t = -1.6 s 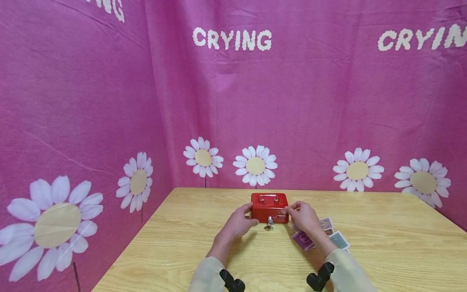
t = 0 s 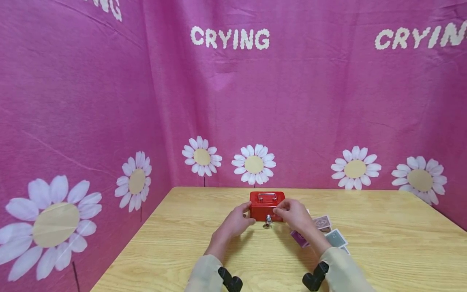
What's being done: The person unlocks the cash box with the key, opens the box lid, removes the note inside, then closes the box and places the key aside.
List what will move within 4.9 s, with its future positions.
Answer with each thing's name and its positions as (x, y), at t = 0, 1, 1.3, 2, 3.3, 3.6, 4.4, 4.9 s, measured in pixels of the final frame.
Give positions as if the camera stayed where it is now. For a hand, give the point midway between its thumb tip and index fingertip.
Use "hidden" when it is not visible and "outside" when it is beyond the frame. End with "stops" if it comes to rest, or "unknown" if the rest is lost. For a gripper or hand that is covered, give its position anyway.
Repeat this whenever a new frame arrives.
right hand: (277, 208) (273, 219) stops

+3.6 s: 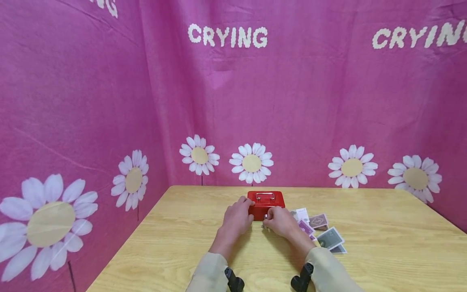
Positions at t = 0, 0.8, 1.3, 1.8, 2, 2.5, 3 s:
small silver keys on a ring: (265, 221) (265, 221) (265, 221) (266, 222) (266, 226) (267, 231) (267, 233)
right hand: (268, 219) (268, 219) (269, 220) (269, 221) (270, 222) (272, 226) (274, 229)

